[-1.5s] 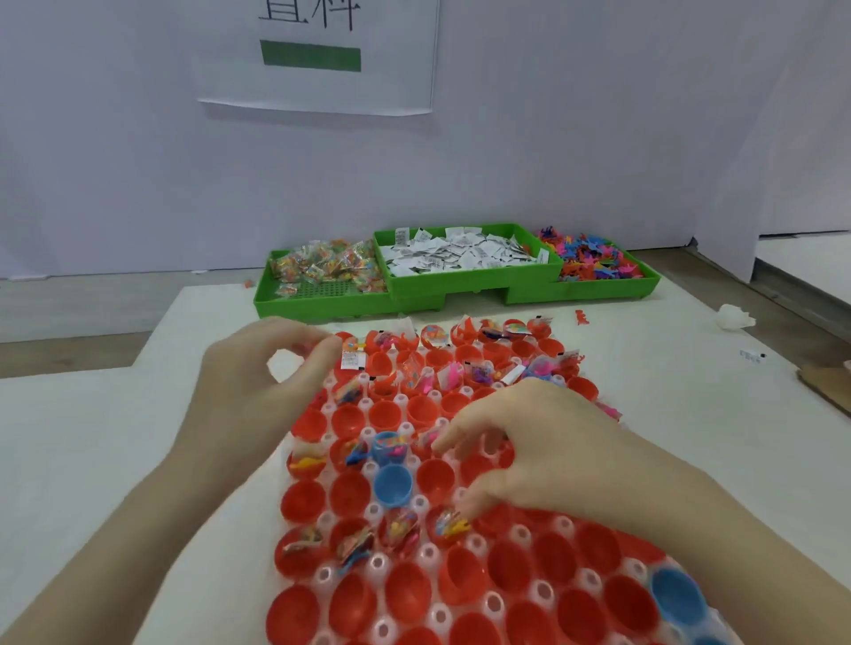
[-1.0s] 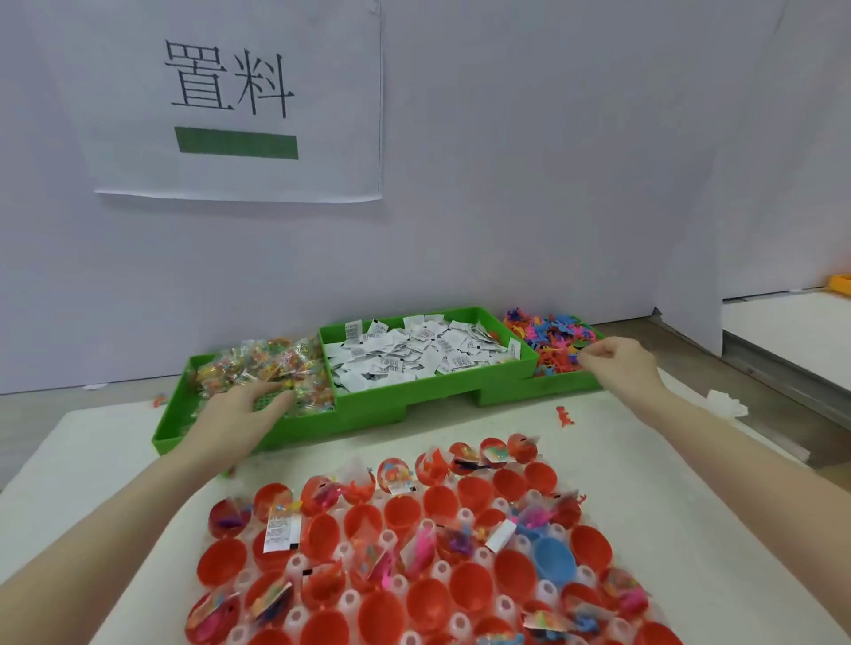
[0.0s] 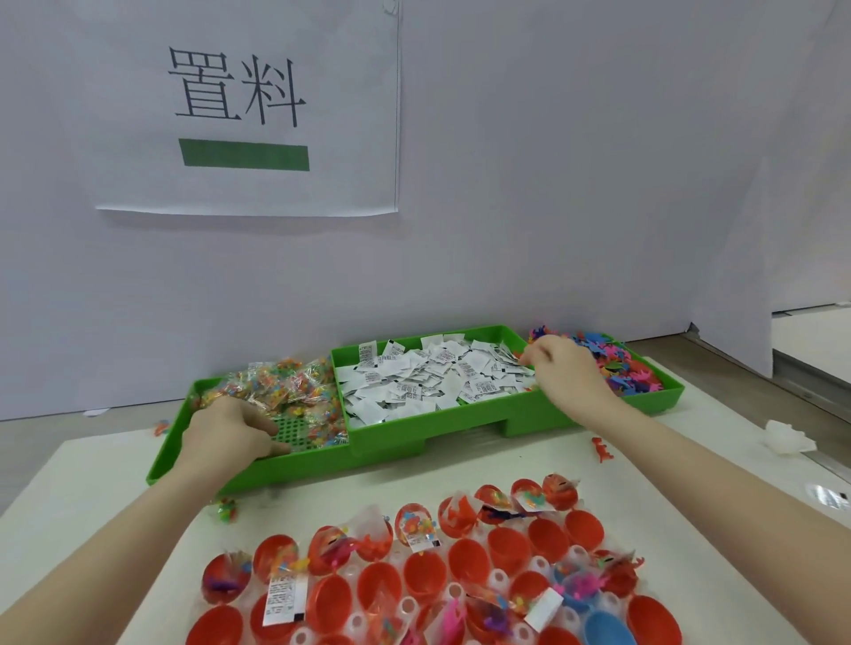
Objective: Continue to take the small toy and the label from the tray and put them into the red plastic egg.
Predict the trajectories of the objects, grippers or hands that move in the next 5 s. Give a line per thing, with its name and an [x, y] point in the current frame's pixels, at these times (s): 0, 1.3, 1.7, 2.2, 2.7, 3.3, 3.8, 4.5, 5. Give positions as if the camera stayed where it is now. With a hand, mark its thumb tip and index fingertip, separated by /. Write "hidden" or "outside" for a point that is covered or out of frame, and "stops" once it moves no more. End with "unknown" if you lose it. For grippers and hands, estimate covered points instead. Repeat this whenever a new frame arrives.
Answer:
white paper label: hidden hidden [436, 372] outside hidden hidden outside outside outside
clear packet of colorful bits: hidden [307, 439] [333, 500] hidden hidden hidden hidden hidden hidden
left hand: [292, 445]/[277, 432] [299, 409]/[307, 404] [341, 467]/[329, 456] unknown
right hand: [531, 344]/[525, 359] [494, 355]/[505, 367] [434, 363]/[444, 369] unknown

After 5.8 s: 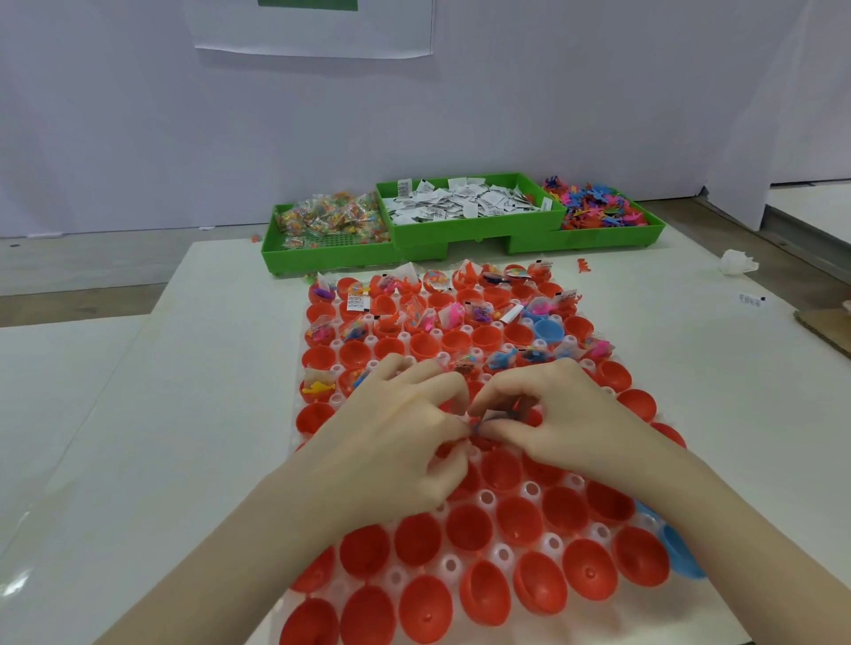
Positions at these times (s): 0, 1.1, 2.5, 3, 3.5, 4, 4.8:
white paper label: hidden hidden hidden hidden [477, 219] [470, 186] [473, 289]
clear packet of colorful bits: hidden hidden hidden hidden [324, 224] [390, 239] [431, 290]
left hand: [471, 439]/[463, 455] [486, 443]/[462, 468] [331, 238]/[323, 236] [341, 236]/[327, 237] [329, 206]/[320, 221] [390, 204]/[399, 203] [489, 248]/[513, 251]
right hand: [473, 429]/[455, 415] [488, 440]/[443, 392] [578, 200]/[580, 195] [477, 210]/[494, 213] [491, 178]/[496, 188] [471, 169]/[483, 178] [491, 254]/[468, 275]

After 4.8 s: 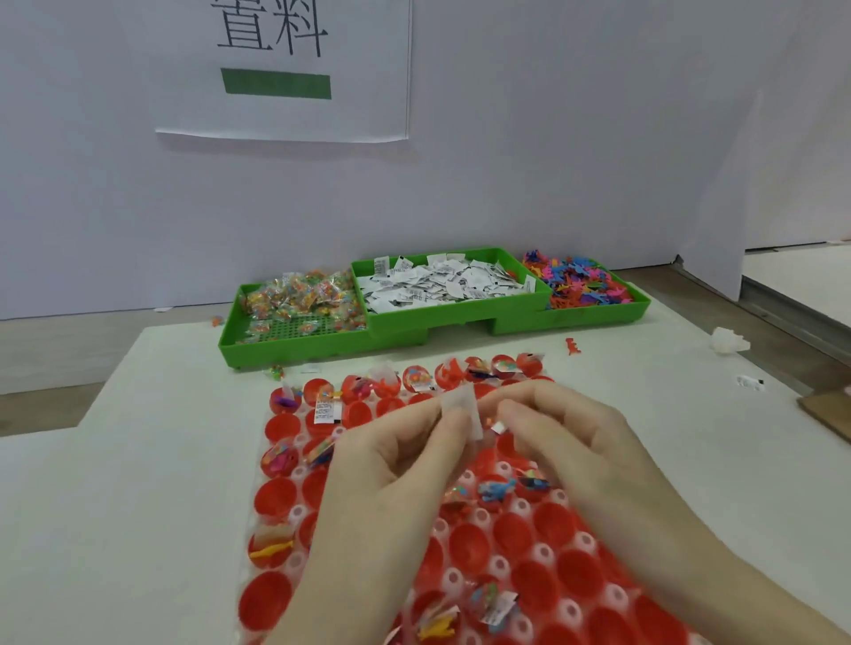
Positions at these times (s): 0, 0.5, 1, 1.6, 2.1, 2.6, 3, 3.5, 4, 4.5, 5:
white paper label: [461, 408] [490, 470] [535, 477] [537, 513] [536, 573] [540, 584] [543, 594] [547, 605] hidden hidden hidden
small orange toy figure: hidden [591, 422] [577, 448] [538, 496] [524, 559] [529, 580] [532, 597] [537, 619] hidden hidden hidden
clear packet of colorful bits: [413, 394] [456, 457] hidden hidden [516, 549] [520, 566] [523, 580] [527, 598] hidden hidden hidden
left hand: [487, 407]/[518, 419] [501, 472]/[503, 440] [576, 525]/[587, 463] [554, 550]/[562, 511] [561, 585]/[542, 556] [526, 607]/outside [549, 603]/[504, 608] [275, 337]/[273, 338] [306, 330]/[282, 360] [285, 303]/[289, 307] [384, 277]/[372, 290]
right hand: [485, 392]/[459, 423] [582, 458]/[516, 395] [569, 503]/[499, 399] [556, 553]/[517, 496] [529, 583]/[532, 586] [518, 567]/[498, 553] [545, 629]/[500, 567] [579, 341]/[583, 350] [563, 314]/[551, 295] [553, 316]/[548, 312] [560, 293]/[565, 292]

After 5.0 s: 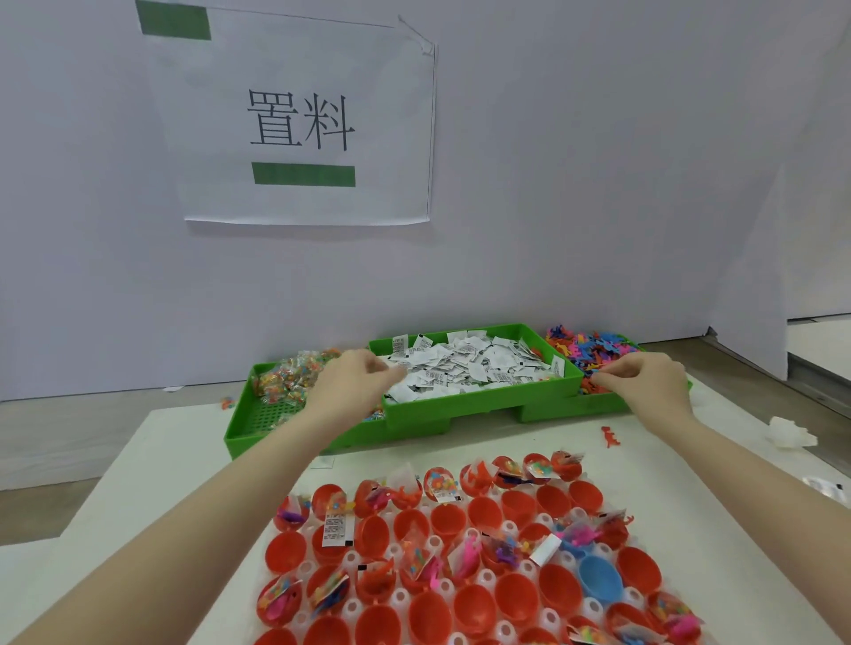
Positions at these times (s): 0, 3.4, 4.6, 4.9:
left hand: [403, 357]/[391, 370] outside outside outside
right hand: [591, 372]/[597, 371] outside outside outside

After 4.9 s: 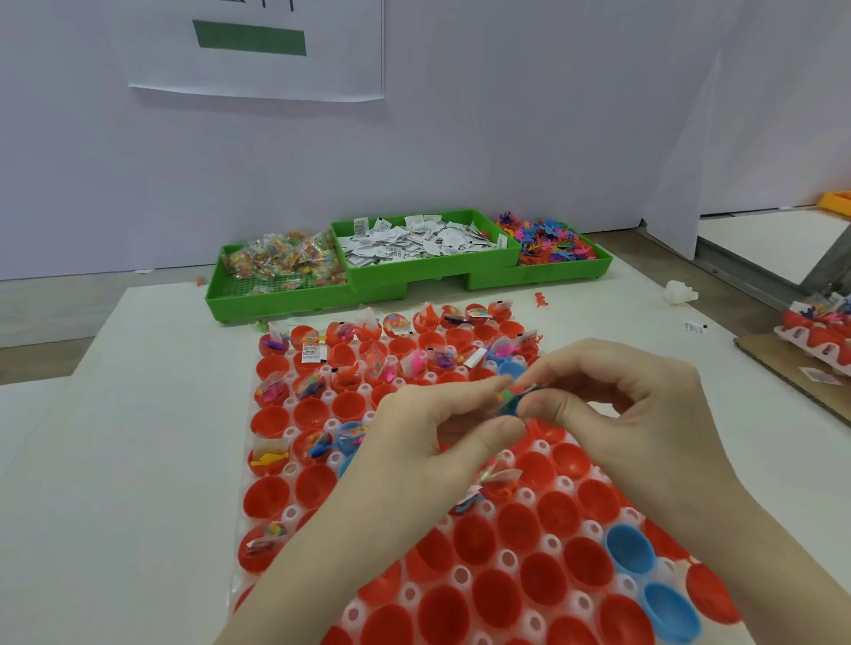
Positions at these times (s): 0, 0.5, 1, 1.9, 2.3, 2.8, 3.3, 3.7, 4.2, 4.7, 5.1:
small blue toy figure: [515, 403] [542, 465] hidden hidden hidden hidden hidden hidden hidden [544, 468] [544, 468]
white paper label: [524, 392] [545, 454] hidden hidden hidden hidden hidden hidden hidden [534, 464] [534, 464]
clear packet of colorful bits: [508, 394] [516, 433] [523, 464] hidden hidden hidden hidden hidden hidden [530, 463] [530, 463]
white paper label: hidden hidden hidden hidden hidden hidden hidden [436, 244] [409, 230] [483, 307] [528, 345]
clear packet of colorful bits: hidden hidden hidden hidden hidden hidden [294, 244] [303, 250] [372, 255] [412, 275] [452, 295]
left hand: [534, 421]/[536, 372] [540, 481]/[543, 423] [546, 481]/[542, 420] [302, 270]/[287, 290] [332, 274]/[301, 274] [310, 257]/[306, 258] [311, 236]/[281, 226] [326, 252]/[322, 232] [382, 255]/[380, 221] [478, 302]/[495, 275] [517, 333]/[545, 325]
right hand: [500, 403]/[512, 393] [545, 459]/[528, 455] [533, 486]/[511, 463] [524, 260]/[536, 268] [529, 259]/[529, 259] [543, 235]/[542, 239] [472, 212]/[467, 222] [423, 251]/[439, 249] [411, 216]/[400, 239] [504, 275]/[488, 237] [619, 291]/[570, 296]

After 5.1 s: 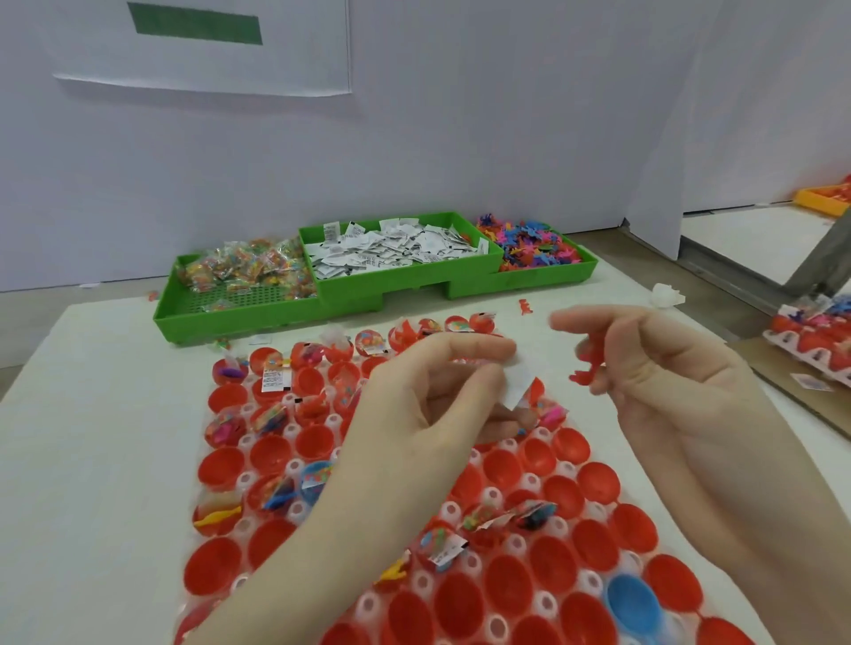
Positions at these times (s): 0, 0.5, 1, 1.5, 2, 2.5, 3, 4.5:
white paper label: [516, 383] [533, 378] [512, 391] [566, 425] [573, 467] [578, 501] hidden hidden
small red toy figure: [590, 359] [539, 394] [532, 387] [569, 444] hidden hidden hidden hidden
clear packet of colorful bits: [426, 323] [499, 363] [507, 367] hidden hidden hidden [571, 500] hidden
left hand: [503, 367]/[535, 361] [519, 377]/[564, 328] [548, 406]/[561, 330] [572, 416]/[577, 423] [592, 456]/[573, 459] [597, 466]/[569, 473] [607, 502]/[553, 480] [312, 288]/[293, 241]
right hand: [627, 331]/[568, 341] [574, 401]/[556, 356] [530, 405]/[522, 341] [580, 478]/[543, 425] [630, 524]/[619, 520] [607, 569]/[584, 566] [612, 544]/[599, 534] [512, 244]/[518, 249]

